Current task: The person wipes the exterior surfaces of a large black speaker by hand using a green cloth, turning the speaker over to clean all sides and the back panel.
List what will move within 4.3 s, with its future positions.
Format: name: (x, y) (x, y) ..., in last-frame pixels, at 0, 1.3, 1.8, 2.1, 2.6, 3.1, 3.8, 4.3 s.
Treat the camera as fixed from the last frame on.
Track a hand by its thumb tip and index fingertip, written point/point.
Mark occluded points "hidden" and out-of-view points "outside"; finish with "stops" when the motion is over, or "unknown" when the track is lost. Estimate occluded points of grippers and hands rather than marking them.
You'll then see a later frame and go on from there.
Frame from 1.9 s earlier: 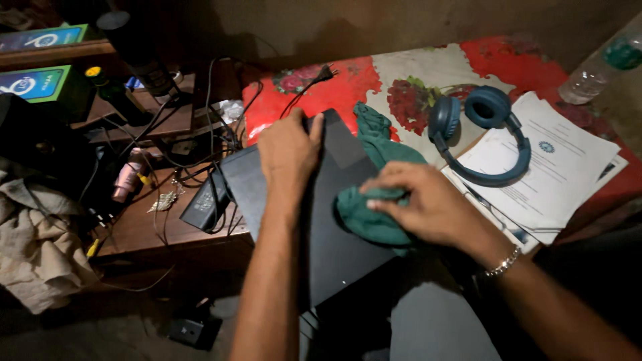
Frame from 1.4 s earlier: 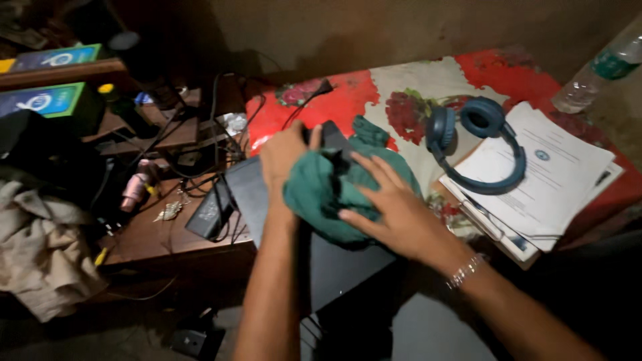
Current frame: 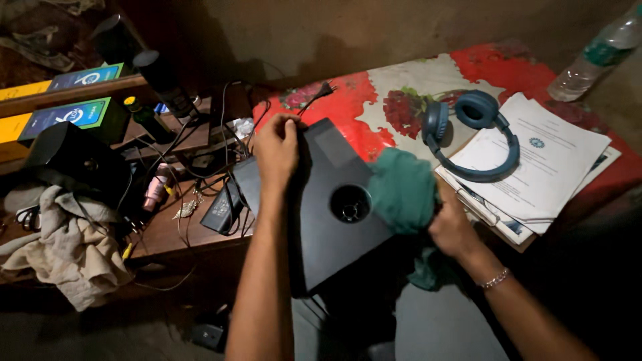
large black speaker: (326, 211) (316, 215) (315, 217) (339, 190) (314, 196) (328, 195) (331, 215) (325, 213)
green cloth: (404, 199) (419, 196) (419, 196) (419, 196) (419, 196) (410, 213) (265, 181) (291, 125)
left hand: (290, 120)/(298, 120) (274, 152)/(238, 160) (232, 164)/(225, 175) (260, 146)/(263, 146) (264, 170)/(280, 163) (244, 103)/(264, 104) (274, 156)/(274, 142) (251, 120)/(259, 115)
right hand: (415, 203)/(413, 180) (374, 203)/(366, 180) (354, 192)/(360, 167) (378, 181)/(401, 136) (330, 196)/(368, 138) (384, 195)/(381, 175) (263, 186)/(252, 144) (268, 115)/(263, 88)

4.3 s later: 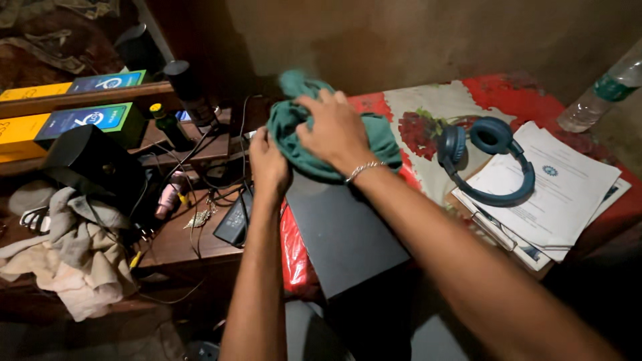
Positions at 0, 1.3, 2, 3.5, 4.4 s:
large black speaker: (343, 226) (350, 231) (346, 236) (340, 229) (346, 211)
green cloth: (326, 135) (358, 159) (362, 168) (364, 191) (444, 232)
left hand: (277, 130)/(285, 126) (271, 125)/(282, 119) (271, 127)/(282, 123) (274, 127)/(288, 124) (346, 302)/(296, 248)
right hand: (300, 125)/(298, 99) (302, 154)/(312, 127) (286, 136)/(299, 110) (321, 142)/(332, 112) (407, 284)/(401, 259)

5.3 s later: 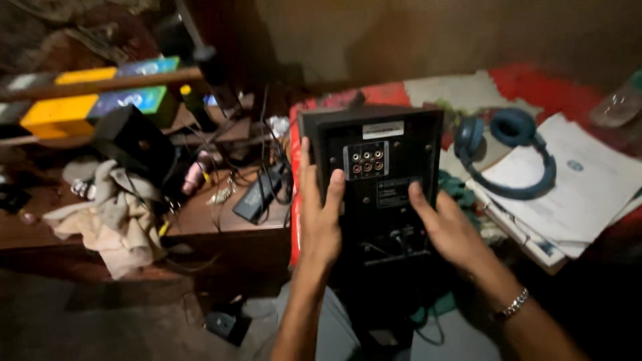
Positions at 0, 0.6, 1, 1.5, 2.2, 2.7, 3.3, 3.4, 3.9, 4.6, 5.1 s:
large black speaker: (373, 191) (333, 124) (309, 119) (315, 120) (319, 141) (326, 137) (325, 124) (329, 128) (323, 135) (337, 127) (335, 126)
green cloth: (451, 216) (451, 216) (451, 216) (430, 260) (356, 140) (379, 150) (372, 172) (390, 155) (380, 84) (418, 199) (441, 171)
left hand: (340, 172)/(304, 136) (292, 93)/(295, 107) (275, 93)/(281, 120) (274, 91)/(281, 111) (278, 88)/(289, 117) (289, 89)/(298, 118) (276, 91)/(298, 111) (285, 91)/(296, 124) (276, 94)/(295, 115) (286, 87)/(299, 115) (283, 88)/(295, 117)
right hand: (414, 185)/(402, 193) (366, 120)/(375, 115) (349, 114)/(365, 119) (411, 201)/(424, 168) (323, 106)/(307, 69) (347, 106)/(347, 82) (343, 160)/(331, 138) (363, 112)/(357, 91) (315, 120)/(303, 103) (395, 160)/(392, 139) (428, 114)/(424, 91)

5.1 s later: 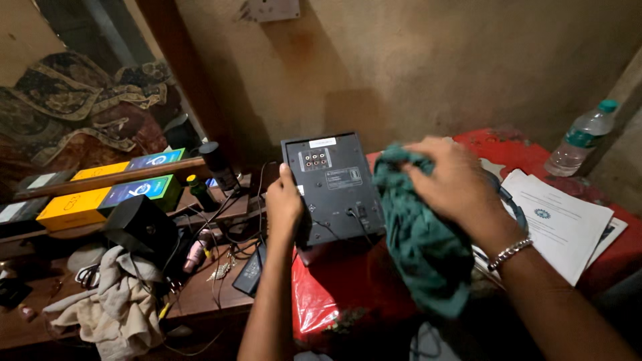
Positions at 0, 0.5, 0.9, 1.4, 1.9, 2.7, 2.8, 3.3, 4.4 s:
green cloth: (421, 231) (409, 245) (401, 245) (401, 256) (355, 150) (407, 195) (392, 206) (406, 235) (396, 249)
right hand: (407, 183)/(401, 164) (387, 202)/(393, 186) (367, 218)/(375, 199) (369, 228)/(380, 202) (365, 162)/(359, 128) (408, 140)/(409, 130) (384, 173)/(384, 157) (383, 178)/(392, 164) (406, 249)/(408, 225)

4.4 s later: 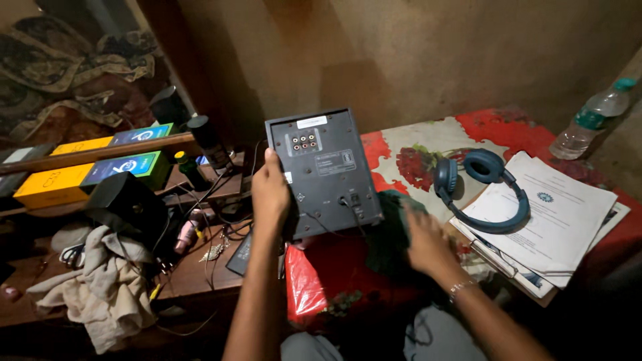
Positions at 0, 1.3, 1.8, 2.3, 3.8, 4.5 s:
large black speaker: (323, 178) (315, 190) (303, 170) (318, 176) stops
green cloth: (393, 233) (358, 153) (378, 194) (462, 183) (402, 201) (392, 208)
black power cord: (360, 227) (360, 227) (360, 227) (360, 227) (355, 197) (346, 168)
left hand: (270, 150)/(286, 173) (299, 156)/(303, 159) (267, 147)/(284, 167) (273, 138)/(276, 160) (352, 190)/(349, 178) (198, 203)/(232, 200)
right hand: (404, 233)/(406, 208) (371, 137)/(372, 126) (424, 208)/(414, 192) (537, 151)/(503, 135) (412, 157)/(400, 155) (374, 164)/(381, 151)

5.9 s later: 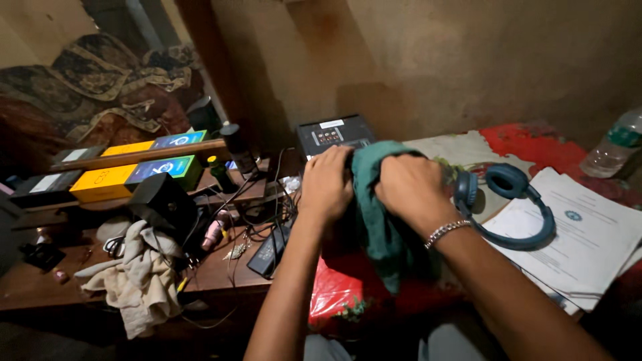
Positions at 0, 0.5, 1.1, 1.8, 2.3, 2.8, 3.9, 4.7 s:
large black speaker: (339, 165) (344, 166) (357, 171) (362, 172) (362, 172) (362, 172) (362, 172) (355, 163)
green cloth: (386, 211) (385, 222) (403, 251) (409, 208) (430, 222) (442, 197) (415, 201) (484, 169)
black power cord: hidden hidden (377, 193) (366, 131) (373, 120) (393, 120) (366, 110) hidden
left hand: (348, 173)/(350, 147) (346, 174)/(352, 150) (350, 166)/(348, 150) (364, 172)/(370, 103) (357, 107)/(346, 112) (380, 129)/(383, 118) (342, 127)/(323, 105) (356, 167)/(319, 139)
right hand: (381, 180)/(391, 174) (361, 179)/(377, 166) (392, 268)/(411, 269) (407, 154)/(416, 151) (447, 174)/(438, 169) (454, 148)/(450, 145) (438, 170)/(428, 166) (465, 133)/(460, 125)

